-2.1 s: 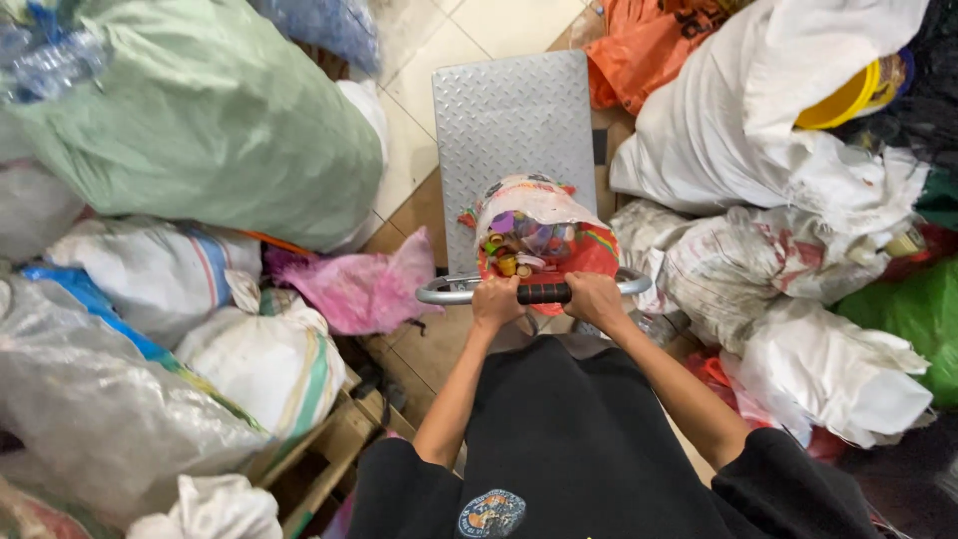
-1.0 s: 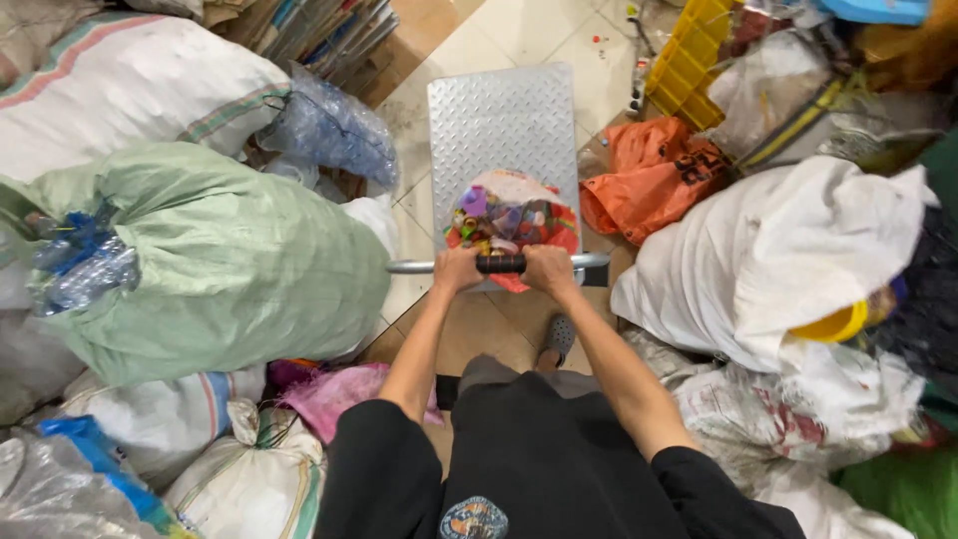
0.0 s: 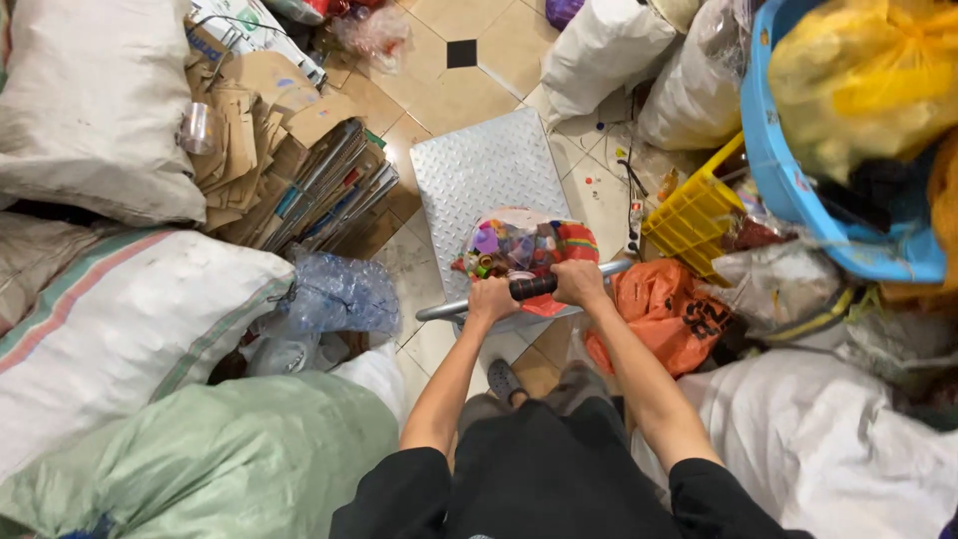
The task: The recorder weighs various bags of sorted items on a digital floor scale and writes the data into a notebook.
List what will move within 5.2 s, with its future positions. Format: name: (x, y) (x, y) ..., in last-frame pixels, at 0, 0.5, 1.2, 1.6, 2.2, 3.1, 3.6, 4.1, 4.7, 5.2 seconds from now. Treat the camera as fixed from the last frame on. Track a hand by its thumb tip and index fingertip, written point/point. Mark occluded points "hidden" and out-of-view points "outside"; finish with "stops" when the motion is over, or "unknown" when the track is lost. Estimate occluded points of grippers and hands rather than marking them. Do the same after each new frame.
grey metal platform trolley: (494, 202) (481, 100) outside outside outside outside outside outside outside outside
red and white bag of bottle caps: (524, 255) (494, 149) (457, 42) outside outside outside outside outside outside outside
left hand: (517, 300)/(506, 292) (478, 200)/(469, 196) (440, 88)/(430, 84) (422, 19)/(416, 16) outside outside outside outside outside outside
right hand: (558, 285)/(558, 278) (515, 186)/(515, 179) (473, 67)/(475, 61) (455, 5)/(459, 0) outside outside outside outside outside outside

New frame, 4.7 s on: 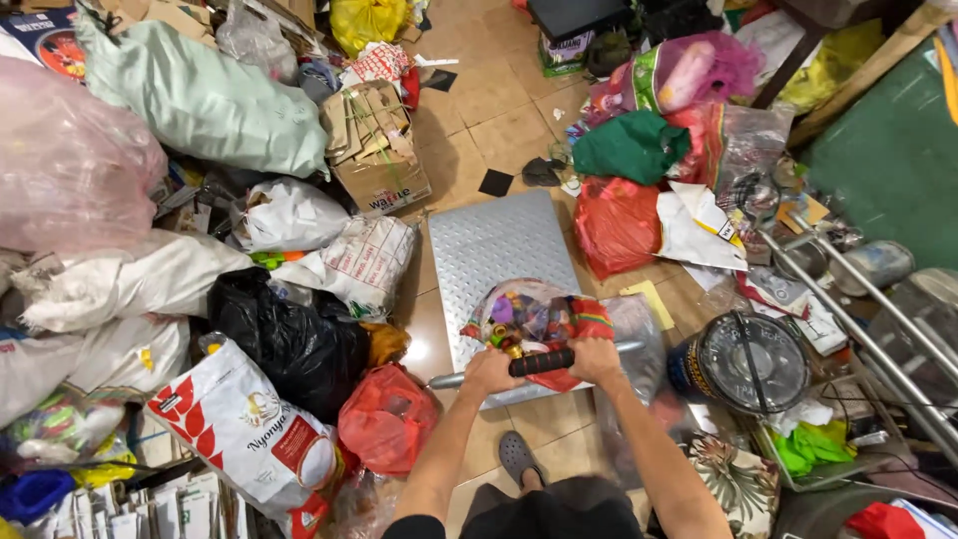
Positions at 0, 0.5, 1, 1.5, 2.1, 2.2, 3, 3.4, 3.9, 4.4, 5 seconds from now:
grey metal platform trolley: (506, 275) (498, 197) (509, 163) (512, 163) (516, 152) (516, 148) (504, 71) (494, 38) outside outside outside
red and white bag of bottle caps: (539, 326) (519, 240) (530, 208) (532, 212) (533, 200) (532, 194) (526, 109) (519, 74) (515, 30) outside outside
left hand: (521, 381)/(503, 370) (499, 290)/(485, 282) (513, 262)/(496, 257) (509, 272)/(499, 264) (507, 249)/(492, 242) (507, 244)/(492, 237) (506, 146)/(493, 143) (501, 117)/(490, 109) (499, 68)/(489, 63) (481, 16)/(473, 11) outside
right hand: (574, 362)/(570, 351) (547, 274)/(547, 264) (557, 249)/(559, 238) (557, 258)/(559, 246) (552, 239)/(557, 229) (551, 233)/(556, 223) (548, 134)/(548, 127) (544, 95)/(544, 89) (539, 50)/(540, 45) (516, 5)/(519, 0) outside

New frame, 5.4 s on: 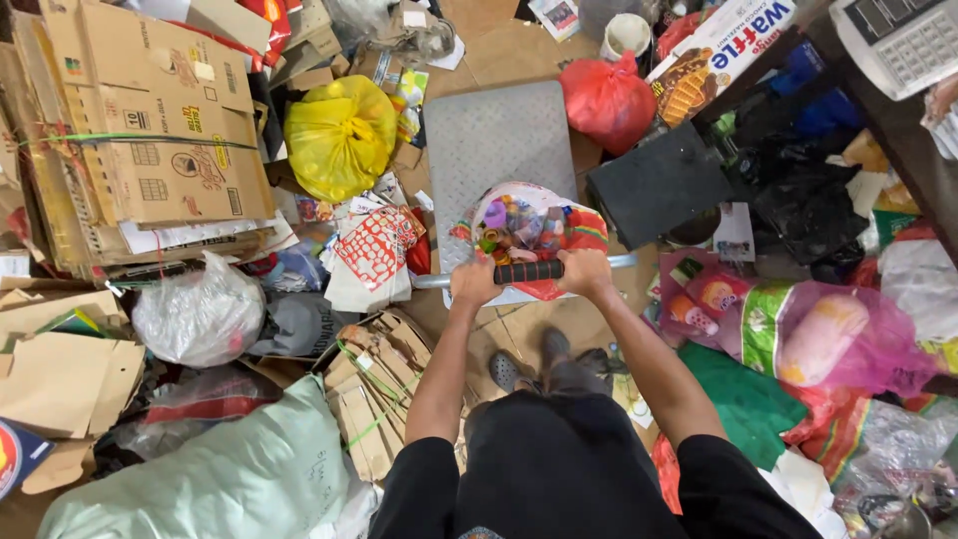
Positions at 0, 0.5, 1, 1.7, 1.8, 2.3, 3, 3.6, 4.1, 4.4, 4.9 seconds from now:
grey metal platform trolley: (501, 177) (495, 137) (489, 92) (493, 10) (492, 6) outside outside outside stops
red and white bag of bottle caps: (534, 229) (508, 157) (476, 87) outside outside outside outside outside outside outside outside
left hand: (504, 281)/(491, 270) (470, 205)/(460, 199) (428, 130)/(417, 124) outside outside outside outside outside outside outside outside
right hand: (555, 278)/(563, 266) (524, 197)/(529, 192) (482, 128)/(486, 121) outside outside outside outside outside outside outside outside

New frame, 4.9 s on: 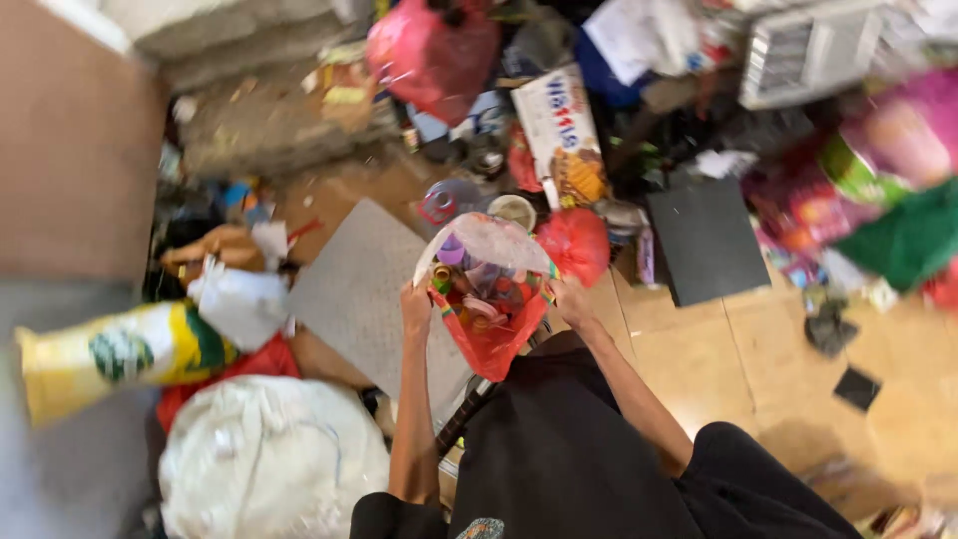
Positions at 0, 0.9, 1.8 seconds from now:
red and white bag of bottle caps: (485, 292) (717, 370) (828, 292)
left hand: (424, 274)/(433, 290) (670, 305)/(664, 319) (766, 258)/(760, 269)
right hand: (545, 278)/(551, 290) (816, 382)/(799, 394) (943, 269)/(930, 280)

